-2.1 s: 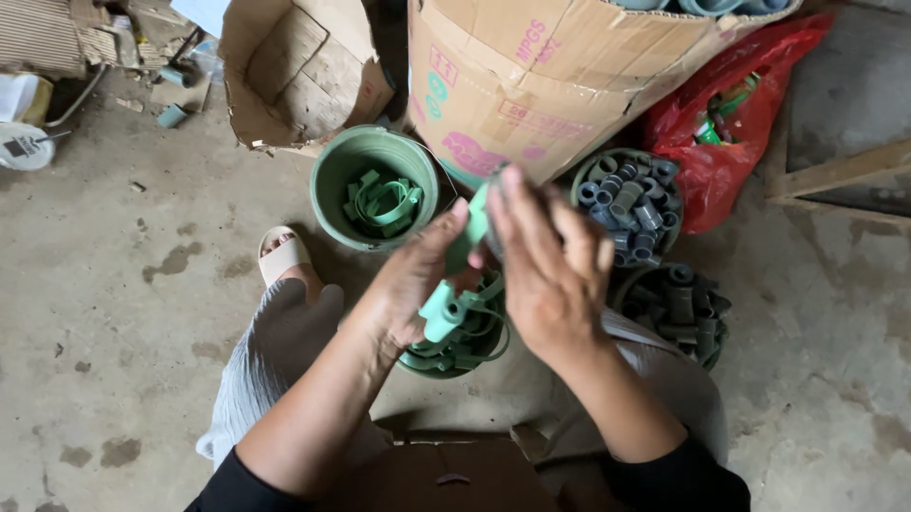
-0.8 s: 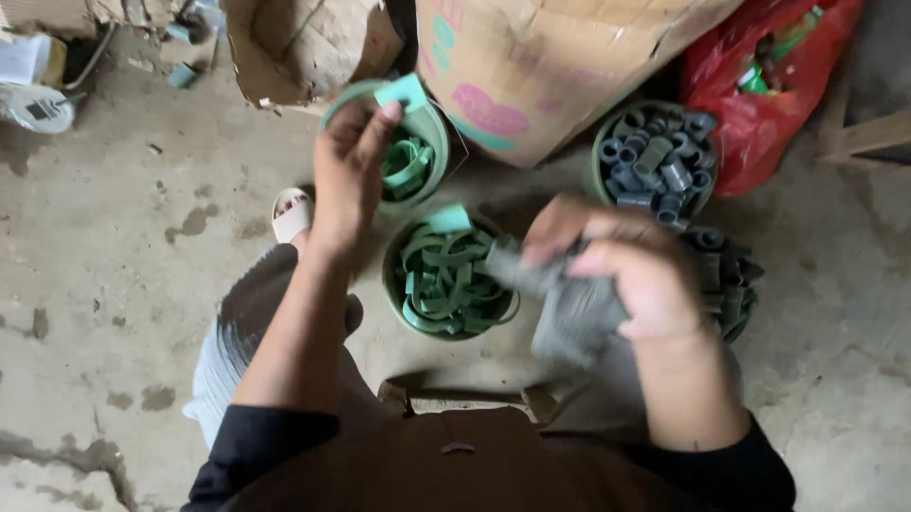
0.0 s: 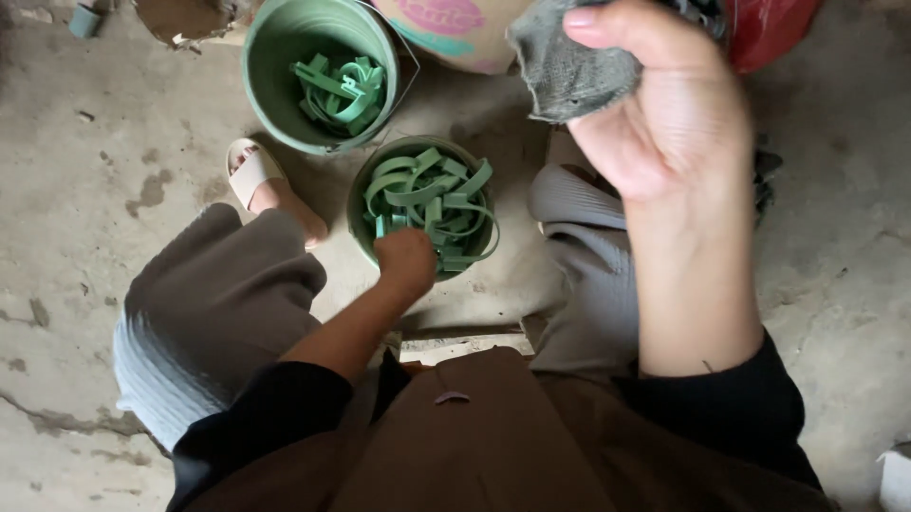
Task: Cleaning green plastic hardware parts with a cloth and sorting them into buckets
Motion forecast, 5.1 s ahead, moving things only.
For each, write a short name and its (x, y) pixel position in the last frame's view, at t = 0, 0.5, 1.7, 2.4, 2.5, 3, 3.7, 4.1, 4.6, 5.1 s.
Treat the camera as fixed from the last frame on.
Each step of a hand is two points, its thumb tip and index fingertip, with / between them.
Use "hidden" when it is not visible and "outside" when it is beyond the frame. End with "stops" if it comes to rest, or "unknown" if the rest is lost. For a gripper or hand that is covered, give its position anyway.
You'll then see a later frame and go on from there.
gray cloth: (572, 60) (602, 30) (429, 95) (469, 81) (504, 36) (384, 77) (339, 102) (336, 159) (371, 160) (449, 147)
green plastic pipe clamp: (399, 228) (430, 207) (351, 142) (372, 179) (401, 194) (388, 121) (294, 38) (280, 105) (290, 114) (373, 139)
left hand: (421, 255)/(418, 260) (430, 228)/(408, 239) (327, 109)/(324, 160) (371, 186)/(366, 207) (404, 209)/(391, 225) (359, 117)/(402, 139) (214, 52)/(336, 46) (215, 53)/(246, 26) (226, 61)/(259, 37) (370, 144)/(348, 124)
right hand: (573, 23)/outside outside (394, 100)/(406, 96) (444, 53)/(459, 45) (475, 17)/(489, 45) (374, 120)/(369, 32) (359, 162)/(335, 102) (357, 178)/(343, 176) (336, 176)/(346, 140) (393, 107)/(423, 122)

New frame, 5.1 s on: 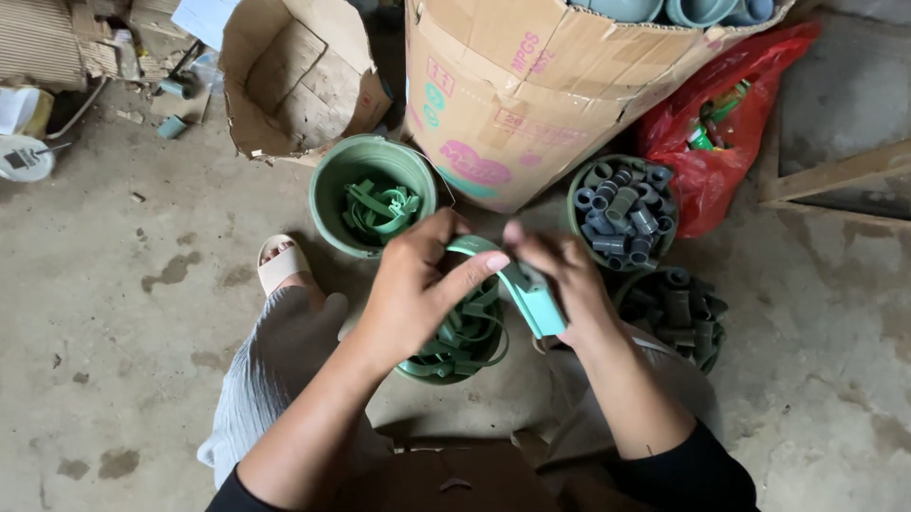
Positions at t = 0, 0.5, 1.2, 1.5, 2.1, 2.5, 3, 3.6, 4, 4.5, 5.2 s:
gray cloth: (530, 270) (525, 245) (562, 218) (565, 229) (494, 204) (450, 245) (547, 297) (611, 220) (603, 219) (581, 205) (522, 228)
green plastic pipe clamp: (491, 259) (457, 230) (475, 278) (480, 254) (473, 248) (462, 238) (423, 215) (390, 213) (390, 213) (390, 213) hidden
green plastic pipe clamp: hidden hidden hidden hidden hidden hidden hidden (533, 330) (504, 333) (515, 323) (461, 280)
left hand: (503, 262)/(475, 247) (473, 234)/(436, 234) (474, 227)/(504, 274) (472, 234)/(497, 261) (462, 229)/(485, 230) (432, 206)/(481, 217) (401, 172)/(421, 211) (417, 263)/(402, 261) (479, 366)/(480, 366) (452, 296)/(446, 295) (420, 214)/(453, 262)
right hand: (500, 240)/(506, 251) (500, 244)/(511, 237) (536, 210)/(548, 183) (533, 217)/(556, 202) (501, 235)/(484, 202) (456, 276)/(446, 275) (546, 261)/(526, 238) (632, 187)/(632, 185) (625, 186)/(625, 183) (601, 177)/(595, 167) (529, 214)/(509, 207)

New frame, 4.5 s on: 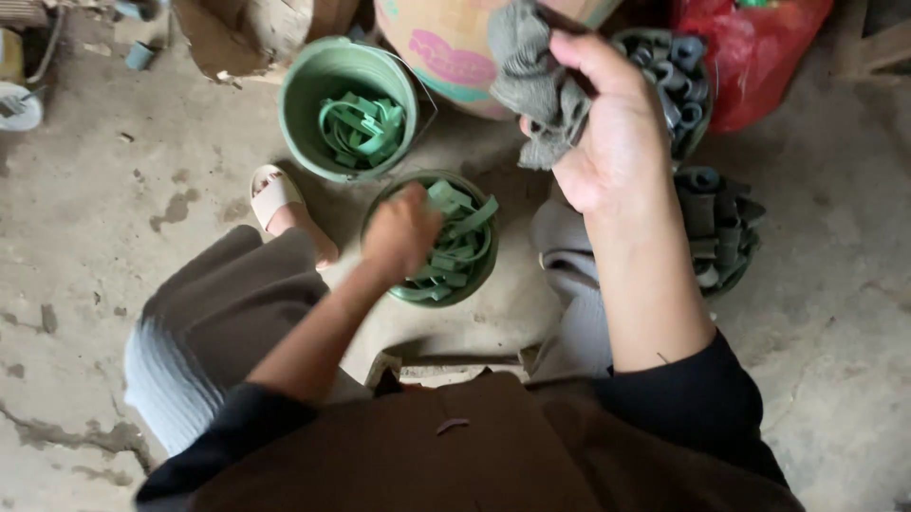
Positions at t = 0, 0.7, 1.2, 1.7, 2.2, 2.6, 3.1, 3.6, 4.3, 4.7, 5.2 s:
gray cloth: (538, 82) (453, 119) (455, 154) (438, 195) (465, 133) (448, 159) (472, 154) (511, 144) (398, 171) (443, 156) (506, 110)
green plastic pipe clamp: (424, 235) outside (159, 90) (266, 203) (189, 85) (254, 123) (302, 120) (355, 157) (321, 94) (345, 100) (428, 163)
left hand: (430, 213)/(426, 213) (317, 111)/(373, 169) (301, 71)/(353, 99) (401, 121)/(402, 175) (306, 56)/(324, 126) (342, 84)/(356, 146) (348, 92)/(363, 144) (376, 90)/(400, 153) (340, 101)/(360, 103) (355, 92)/(369, 136) (437, 118)/(458, 185)
right hand: (559, 38)/(553, 26) (456, 98)/(438, 93) (461, 135)/(431, 143) (417, 158)/(424, 192) (485, 85)/(455, 83) (422, 155)/(430, 134) (459, 116)/(456, 126) (525, 65)/(504, 102) (429, 192)/(387, 155) (441, 159)/(450, 133) (506, 99)/(532, 89)

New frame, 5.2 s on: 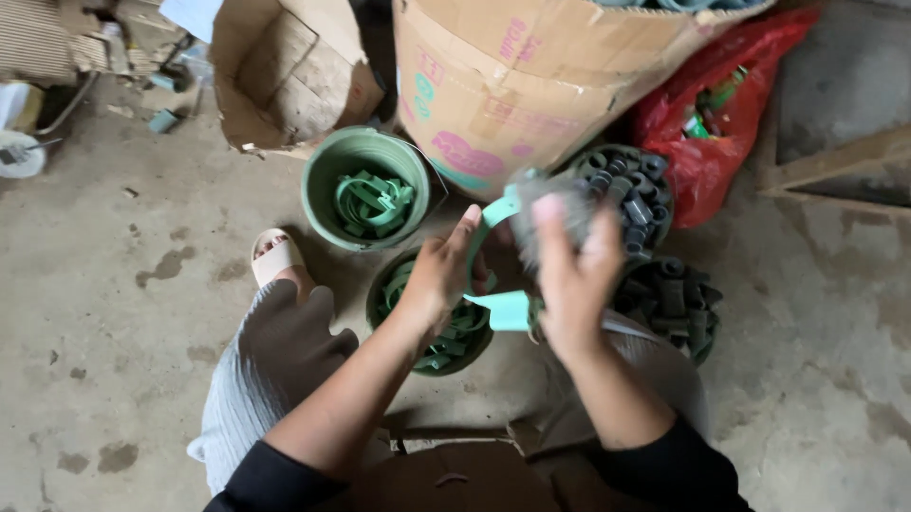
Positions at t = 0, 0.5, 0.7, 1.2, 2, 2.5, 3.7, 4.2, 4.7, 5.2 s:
gray cloth: (549, 213) (553, 204) (476, 212) (472, 203) (508, 310) (595, 215) (567, 194) (492, 240) (547, 242) (548, 251)
green plastic pipe clamp: (477, 249) (475, 245) (468, 234) (462, 235) (387, 215) (378, 191) hidden hidden hidden hidden
green plastic pipe clamp: hidden hidden hidden hidden hidden hidden (435, 186) (450, 274) (469, 241) (483, 228)
left hand: (477, 211)/(490, 266) (483, 204)/(499, 237) (451, 188)/(475, 197) (423, 180)/(467, 187) (362, 168)/(384, 170) (403, 226)/(398, 229) (414, 206)/(407, 224) (460, 219)/(467, 257) (453, 227)/(453, 243) (506, 250)/(482, 251)
right hand: (552, 206)/(570, 199) (561, 214)/(580, 165) (489, 241)/(457, 202) (482, 235)/(444, 189) (530, 278)/(471, 284) (631, 188)/(622, 177) (574, 157)/(581, 135) (475, 262)/(491, 234) (553, 262)/(512, 197) (578, 183)/(534, 213)

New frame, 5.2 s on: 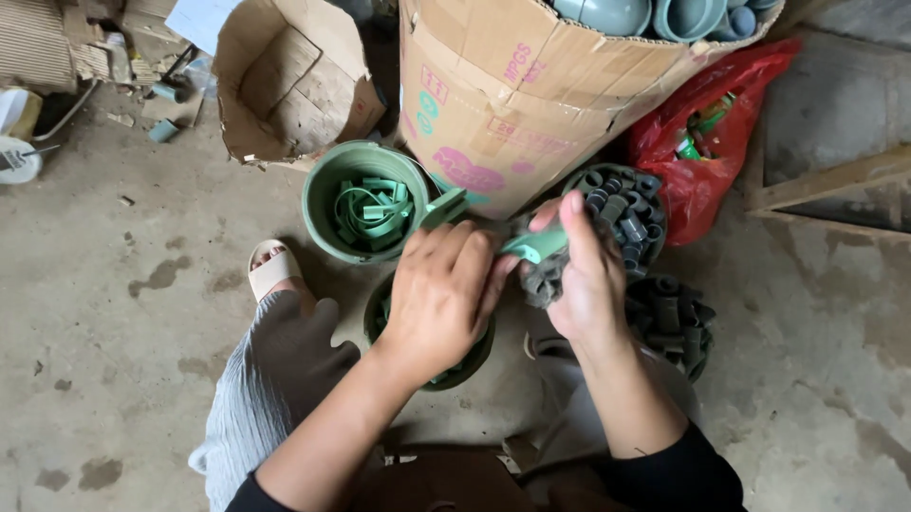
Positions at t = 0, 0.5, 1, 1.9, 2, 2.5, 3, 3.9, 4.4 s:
gray cloth: (552, 263) (530, 250) (567, 234) (537, 261) (526, 276) (454, 320) (516, 286) (533, 245) (534, 244)
green plastic pipe clamp: (491, 239) (481, 260) (515, 272) (531, 216) (515, 229) (463, 253) (514, 247) (507, 233) (481, 249)
left hand: (514, 261)/(489, 262) (485, 235)/(478, 251) (514, 249)/(519, 275) (501, 242)/(497, 242) (485, 211)/(488, 187) (404, 185)/(424, 198) (480, 209)/(478, 241) (461, 209)/(448, 209) (466, 218)/(468, 242)
right hand: (582, 197)/(539, 226) (505, 255)/(496, 221) (596, 175)/(573, 196) (527, 220)/(533, 219) (506, 233)/(509, 229) (424, 320)/(432, 304) (508, 275)/(500, 256) (513, 235)/(518, 233) (534, 214)/(522, 214)

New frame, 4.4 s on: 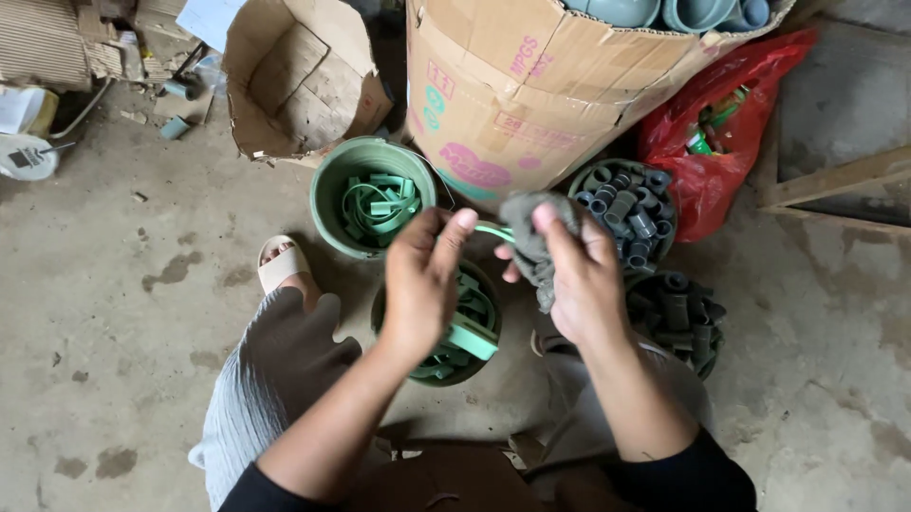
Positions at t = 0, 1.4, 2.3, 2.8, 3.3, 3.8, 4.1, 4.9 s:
gray cloth: (538, 239) (488, 194) (437, 256) (506, 333) (595, 224) (594, 224) (584, 216) (511, 237)
green plastic pipe clamp: (477, 242) (453, 265) (446, 256) (398, 238) (387, 205) stops
green plastic pipe clamp: hidden hidden hidden hidden (422, 282) (421, 281) (447, 282) (462, 255)
left hand: (470, 213)/(472, 237) (453, 221)/(465, 233) (394, 192)/(469, 201) (383, 173)/(402, 177) (401, 212)/(398, 201) (422, 312)/(428, 303) (449, 286)/(436, 289) (443, 227)/(452, 241)
right hand: (538, 209)/(527, 209) (492, 240)/(454, 207) (440, 294)/(423, 268) (509, 332)/(465, 324) (617, 186)/(605, 185) (611, 185)/(607, 181) (603, 180)/(590, 176) (483, 232)/(472, 215)

